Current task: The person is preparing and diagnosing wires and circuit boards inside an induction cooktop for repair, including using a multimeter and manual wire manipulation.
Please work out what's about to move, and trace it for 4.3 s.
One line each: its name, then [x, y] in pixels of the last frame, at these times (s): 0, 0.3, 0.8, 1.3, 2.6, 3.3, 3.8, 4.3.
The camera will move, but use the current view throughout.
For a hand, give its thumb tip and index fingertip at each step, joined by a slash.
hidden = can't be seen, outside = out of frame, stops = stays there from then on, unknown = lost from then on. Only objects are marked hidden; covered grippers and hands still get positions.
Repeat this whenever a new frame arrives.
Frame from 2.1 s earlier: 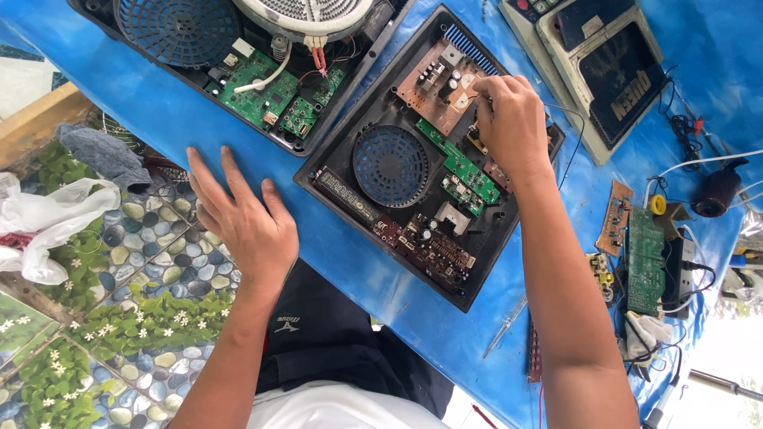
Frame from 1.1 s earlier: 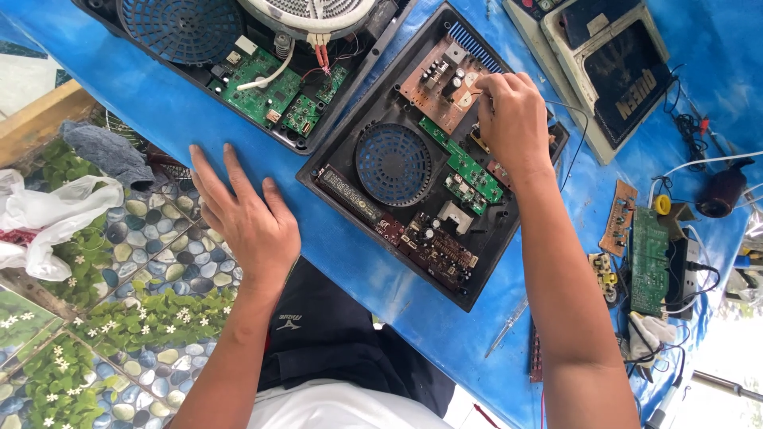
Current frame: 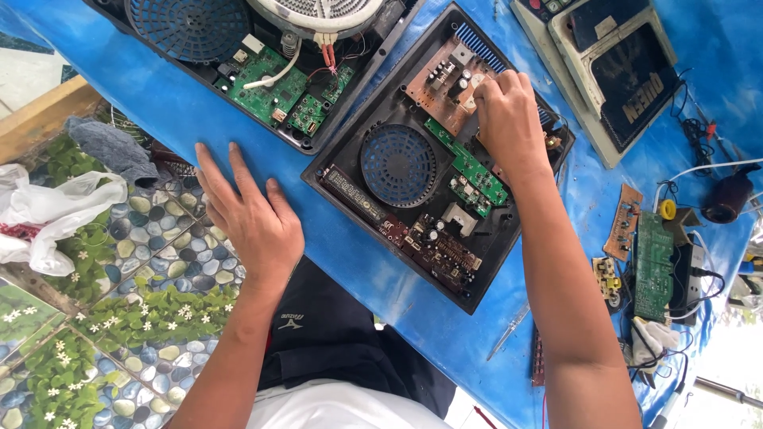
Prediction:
left hand: [268, 177]/[233, 145] [268, 177]/[233, 145] [268, 178]/[233, 144] [270, 183]/[233, 143] [450, 124]/[471, 96] [459, 118]/[462, 102] [455, 127]/[463, 108] [462, 122]/[473, 99]
right hand: [478, 96]/[480, 96] [480, 98]/[481, 96] [476, 99]/[478, 101] [477, 110]/[470, 96] [483, 103]/[482, 78] [482, 104]/[487, 73] [486, 118]/[494, 71] [551, 136]/[546, 118]

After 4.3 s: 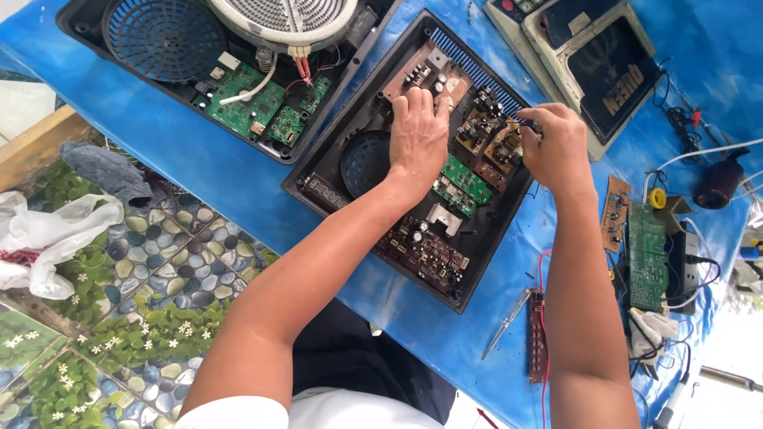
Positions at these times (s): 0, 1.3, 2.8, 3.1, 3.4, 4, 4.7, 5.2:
thin black wire: [525, 126] [536, 147] [566, 145] [538, 163] [502, 164] [482, 173] [475, 173] [472, 174]
right hand: [525, 130]/[519, 113] [531, 127]/[531, 95] [556, 206]/[548, 203] [527, 207]/[516, 205] [489, 208]/[478, 196] [436, 204]/[436, 194] stops

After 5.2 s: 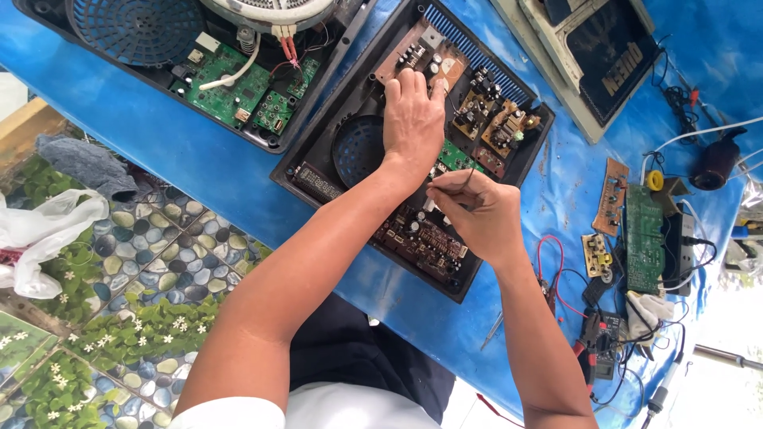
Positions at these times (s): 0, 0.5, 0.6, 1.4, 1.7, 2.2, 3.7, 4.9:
thin black wire: [472, 160] [460, 161] [458, 162] [466, 160] [471, 167] [472, 172] [435, 153] [443, 158]
left hand: [425, 108]/[435, 87] [428, 103]/[437, 85] [428, 105]/[436, 86] [421, 217]/[420, 203] [408, 233]/[410, 223] [399, 232]/[410, 218] stops
right hand: [432, 196]/[436, 184] [427, 197]/[428, 189] [426, 198]/[427, 190] [431, 195]/[431, 189] [437, 204]/[435, 196] [437, 207]/[436, 199] [429, 205]/[433, 200] [432, 205]/[427, 195]

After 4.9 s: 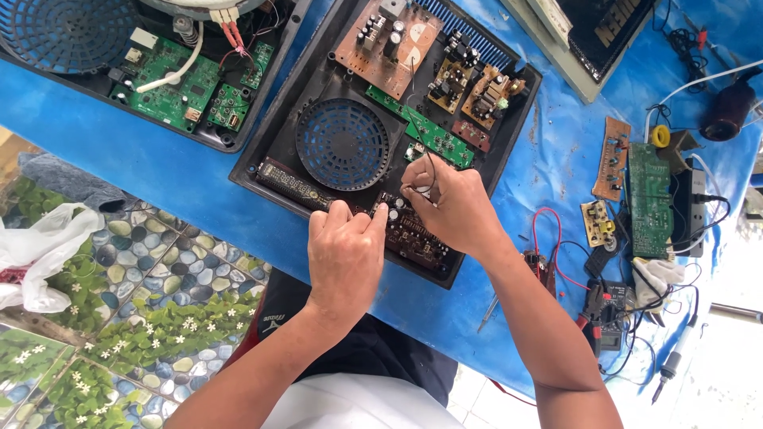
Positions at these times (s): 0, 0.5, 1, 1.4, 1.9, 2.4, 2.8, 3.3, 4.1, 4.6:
thin black wire: [416, 139] [420, 135] [431, 138] [431, 135] [420, 137] [426, 137] [422, 139] [445, 132] [448, 145] [425, 133]
left hand: [380, 224]/[386, 210] [380, 223]/[386, 209] [380, 223]/[385, 209] [379, 223]/[386, 208] [379, 223]/[384, 208] [380, 223]/[385, 209] [379, 223]/[384, 209] [377, 227]/[385, 208] [339, 240]/[341, 220] [383, 234]/[384, 214]
right hand: [410, 191]/[401, 182] [404, 191]/[409, 188] [403, 192]/[413, 189] [406, 195]/[415, 189] [405, 194]/[412, 190] [404, 193]/[411, 190] [405, 195]/[406, 188] [420, 207]/[411, 166] [434, 211]/[432, 188] [412, 199]/[394, 185]

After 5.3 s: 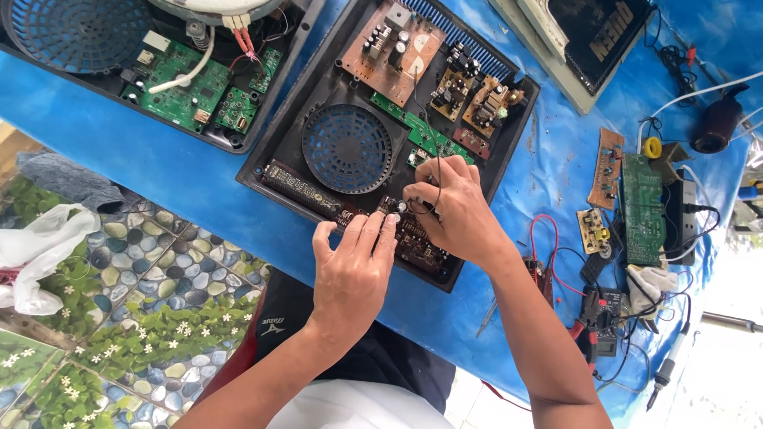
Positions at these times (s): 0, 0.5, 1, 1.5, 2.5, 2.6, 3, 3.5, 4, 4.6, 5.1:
thin black wire: [434, 143] [434, 142] [432, 139] [431, 139] [454, 144] [455, 144] [457, 140] [440, 126] [390, 106] [379, 114] [377, 117]
left hand: [393, 241]/[395, 221] [386, 244]/[394, 221] [380, 245]/[394, 218] [379, 246]/[394, 219] [376, 287]/[385, 272] [372, 299]/[378, 289] [324, 305]/[328, 307] [319, 312]/[322, 309] stops
right hand: [413, 202]/[406, 201] [414, 200]/[402, 200] [415, 198]/[402, 200] [417, 201]/[403, 199] [448, 213]/[450, 173] [450, 216]/[454, 175] [465, 201]/[469, 161] [434, 133]/[432, 115] [390, 110]/[386, 99] [390, 115]/[382, 93] [448, 135]/[449, 104]

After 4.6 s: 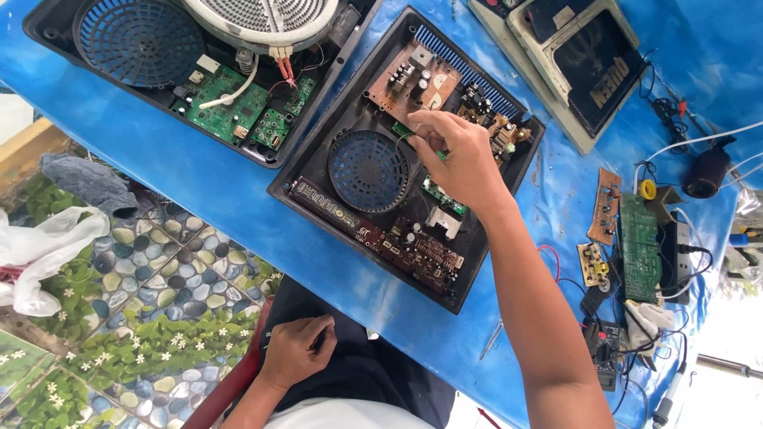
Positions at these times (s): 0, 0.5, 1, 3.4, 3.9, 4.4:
short red and black wire: hidden hidden hidden [638, 370] [635, 372] [592, 428]
right hand: [414, 140]/[409, 119] [466, 161]/[470, 133] [576, 283]/[583, 267] [647, 385]/[657, 372] [641, 377]/[640, 373] outside

